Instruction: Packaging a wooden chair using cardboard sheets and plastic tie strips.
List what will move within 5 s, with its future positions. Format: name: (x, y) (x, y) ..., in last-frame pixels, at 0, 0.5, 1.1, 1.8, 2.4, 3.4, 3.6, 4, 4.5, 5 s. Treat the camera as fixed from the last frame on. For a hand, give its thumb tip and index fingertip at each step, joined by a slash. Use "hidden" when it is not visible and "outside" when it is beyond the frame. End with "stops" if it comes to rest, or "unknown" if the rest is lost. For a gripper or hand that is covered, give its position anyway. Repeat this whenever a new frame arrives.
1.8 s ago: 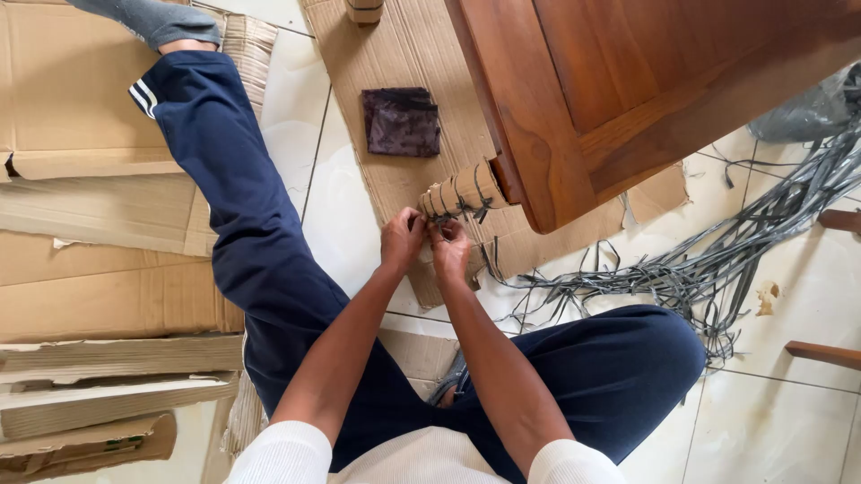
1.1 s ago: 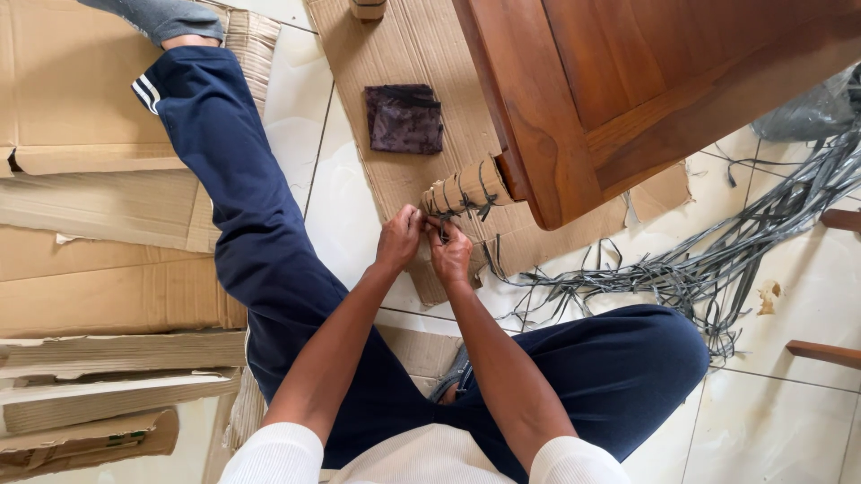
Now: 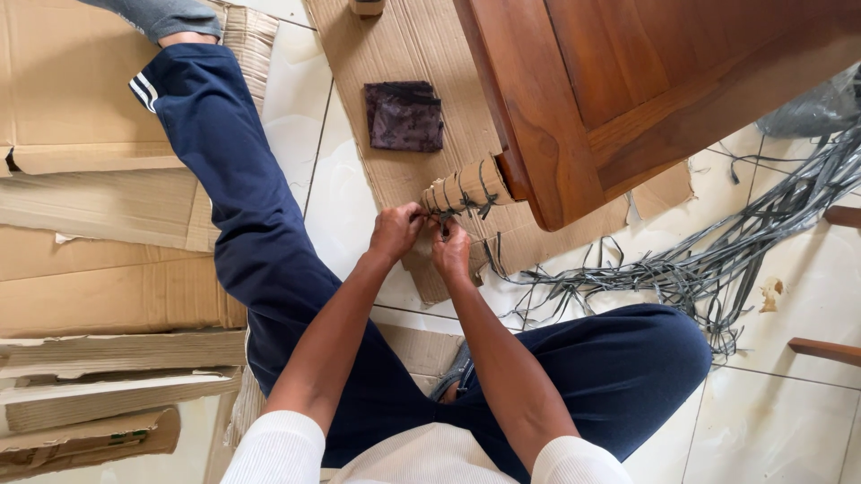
wooden chair: (639, 87) (639, 87) (639, 87) (639, 87) (639, 87) (639, 87) outside outside outside outside
short gray plastic tie strip: (435, 219) (434, 219) (431, 218) (434, 214) (415, 185) stops
left hand: (423, 217)/(423, 212) (421, 207)/(421, 205) (420, 202)/(419, 200) (432, 211)/(424, 210) (407, 125)/(405, 113) outside outside outside outside outside
right hand: (432, 220)/(434, 218) (433, 229)/(443, 226) (431, 234)/(437, 232) (431, 234)/(438, 236) (521, 197)/(520, 196) (675, 116)/(725, 93) (610, 114)/(682, 95) (572, 116)/(660, 112) (570, 126)/(656, 131) (571, 143)/(651, 149)

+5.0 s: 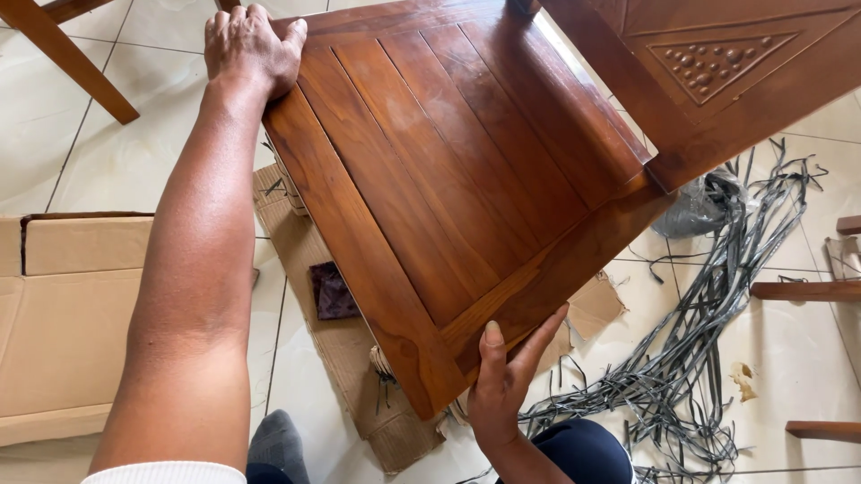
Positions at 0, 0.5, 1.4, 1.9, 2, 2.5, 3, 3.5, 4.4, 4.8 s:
wooden chair: (471, 161) (459, 152) (474, 148) (475, 157) (468, 158) (439, 193) (471, 201) stops
creased cardboard sheet: (40, 464) (40, 464) (40, 464) (40, 464) (40, 464) (40, 464) (40, 464) (40, 464) outside outside
left hand: (302, 23)/(259, 14) (293, 24)/(245, 1) (280, 105)/(223, 110) (280, 176)/(209, 169) (272, 189)/(205, 193) (192, 303)/(161, 313) (171, 429)/(187, 434) outside outside outside
right hand: (497, 332)/(558, 306) (526, 302)/(577, 274) (617, 269)/(627, 227) (653, 265)/(644, 241) (653, 267)/(642, 244) (659, 298)/(665, 285) (344, 415)/(336, 411) outside outside outside

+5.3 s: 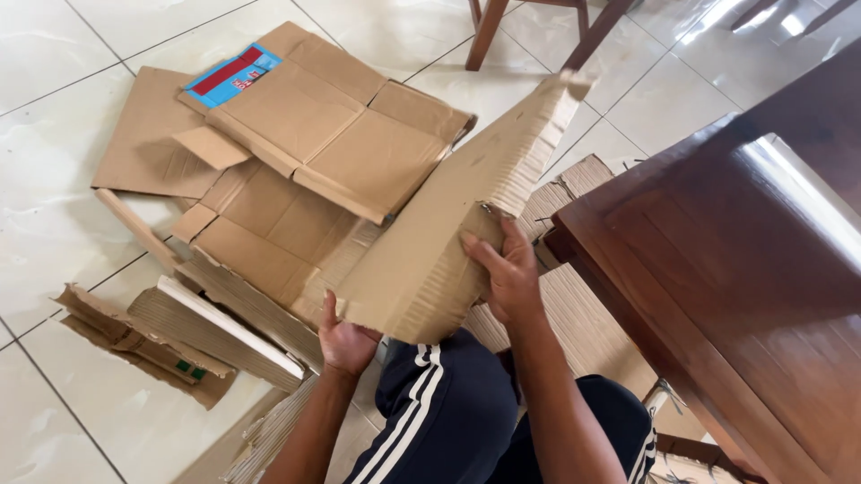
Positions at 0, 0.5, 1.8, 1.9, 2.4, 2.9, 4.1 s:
creased cardboard sheet: (451, 222) (584, 205) (690, 264) (686, 262) (678, 284) (677, 282) (684, 273)
left hand: (329, 293)/(370, 280) (395, 235)/(418, 226) (675, 168)/(654, 132) (682, 166)/(650, 136) (710, 138)/(662, 139) (713, 129)/(660, 145) (707, 132)/(659, 144)
right hand: (468, 238)/(471, 205) (666, 311)/(693, 267) outside outside outside outside outside

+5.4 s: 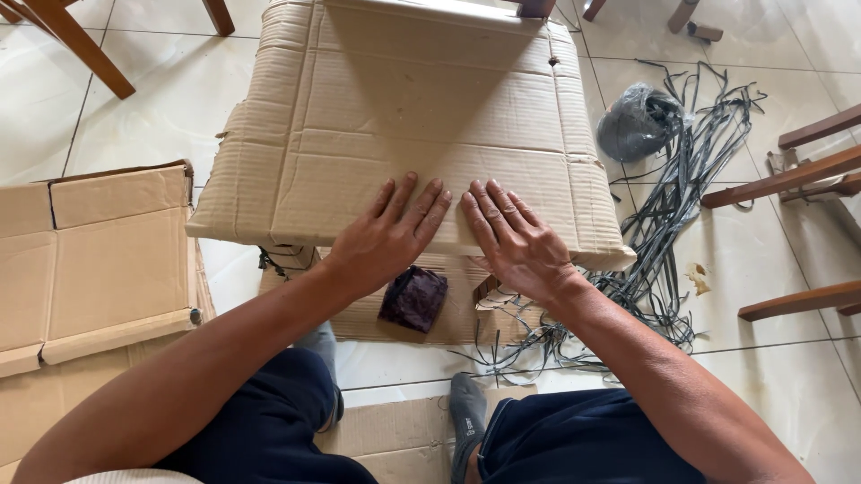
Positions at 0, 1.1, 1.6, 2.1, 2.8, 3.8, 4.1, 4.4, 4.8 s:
creased cardboard sheet: (417, 134) (405, 144) (413, 172) stops
left hand: (421, 231)/(443, 193) (535, 283)/(570, 230) (548, 302)/(559, 291) (519, 323)/(515, 315) (492, 328)/(490, 316) (486, 327)/(482, 311) (511, 317)/(520, 292) (514, 302)/(505, 300) (494, 323)/(485, 324)
right hand: (470, 257)/(473, 195) (557, 263)/(575, 200) (617, 264)/(633, 238) (581, 310)/(593, 304) (554, 298)/(550, 297) (522, 324)/(509, 322) (517, 306)/(519, 300) (524, 307)/(527, 296) (534, 336)/(531, 328)

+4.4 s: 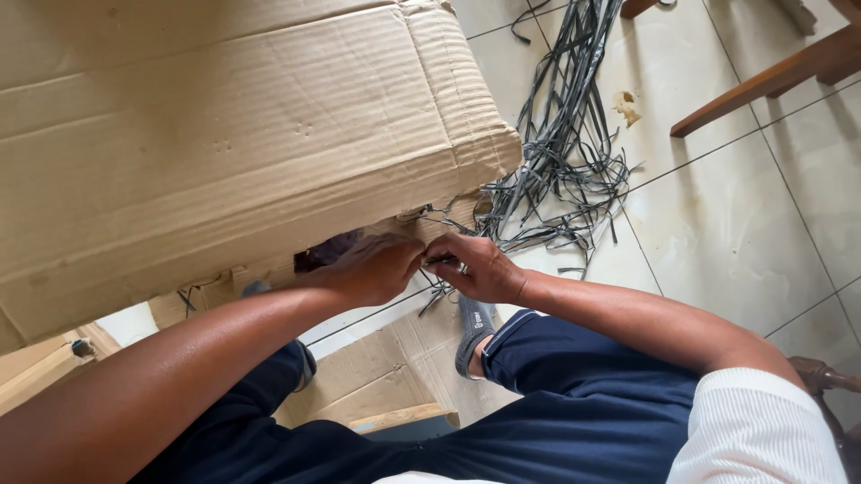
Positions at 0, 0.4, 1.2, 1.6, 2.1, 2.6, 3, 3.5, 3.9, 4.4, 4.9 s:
long gray plastic tie strip: hidden hidden hidden hidden (540, 186) (534, 185) (479, 223) (410, 273) (315, 295) (202, 305) (160, 281)
left hand: (424, 263)/(414, 261) (408, 293)/(400, 294) (420, 299)/(418, 285) (421, 295)/(419, 281) (421, 298)/(414, 284) (420, 298)/(413, 284) (414, 286)/(415, 267) (412, 292)/(413, 277) (308, 305)/(330, 278) (184, 320)/(181, 304) (104, 334)/(90, 296)
right hand: (432, 270)/(432, 257) (463, 286)/(459, 277) (534, 215)/(532, 215) (540, 196)/(535, 198) (535, 205)/(529, 205) (533, 203)/(525, 199) (471, 258)/(469, 252) (413, 285)/(405, 273) (351, 323)/(336, 280) (236, 312)/(244, 302) (213, 273)/(224, 274)

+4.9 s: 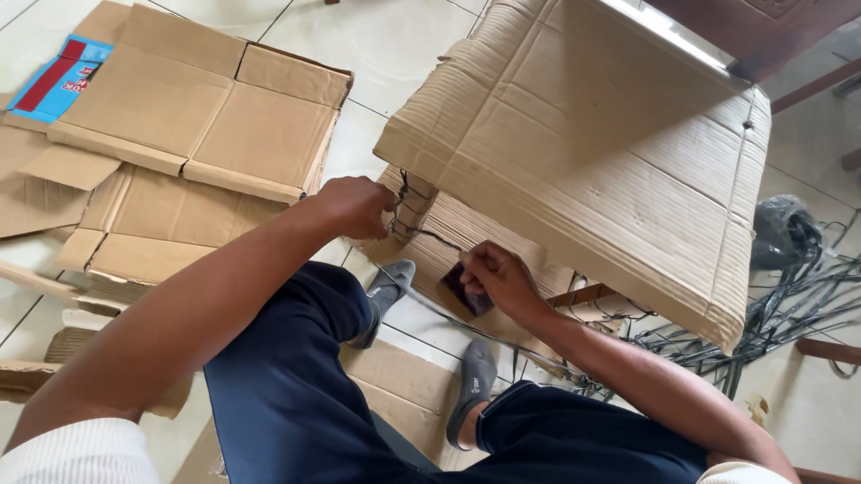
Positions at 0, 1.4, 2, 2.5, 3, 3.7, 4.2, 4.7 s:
long gray plastic tie strip: (433, 238) (468, 352) (464, 341) (444, 326) (474, 322) (496, 267) (557, 303) (555, 301)
left hand: (382, 238)/(389, 212) (422, 170)/(432, 167) (425, 184)/(432, 179) (410, 166)/(412, 160) (381, 219)/(376, 249) (594, 367)/(567, 352) (537, 306)/(537, 297) (523, 293)/(517, 284)
right hand: (465, 260)/(463, 265) (477, 223)/(477, 226) (464, 228)/(459, 243) (487, 245)/(480, 259) (543, 317)/(551, 322) (588, 336)/(590, 322) (609, 328)/(611, 325) (586, 312)/(585, 313)

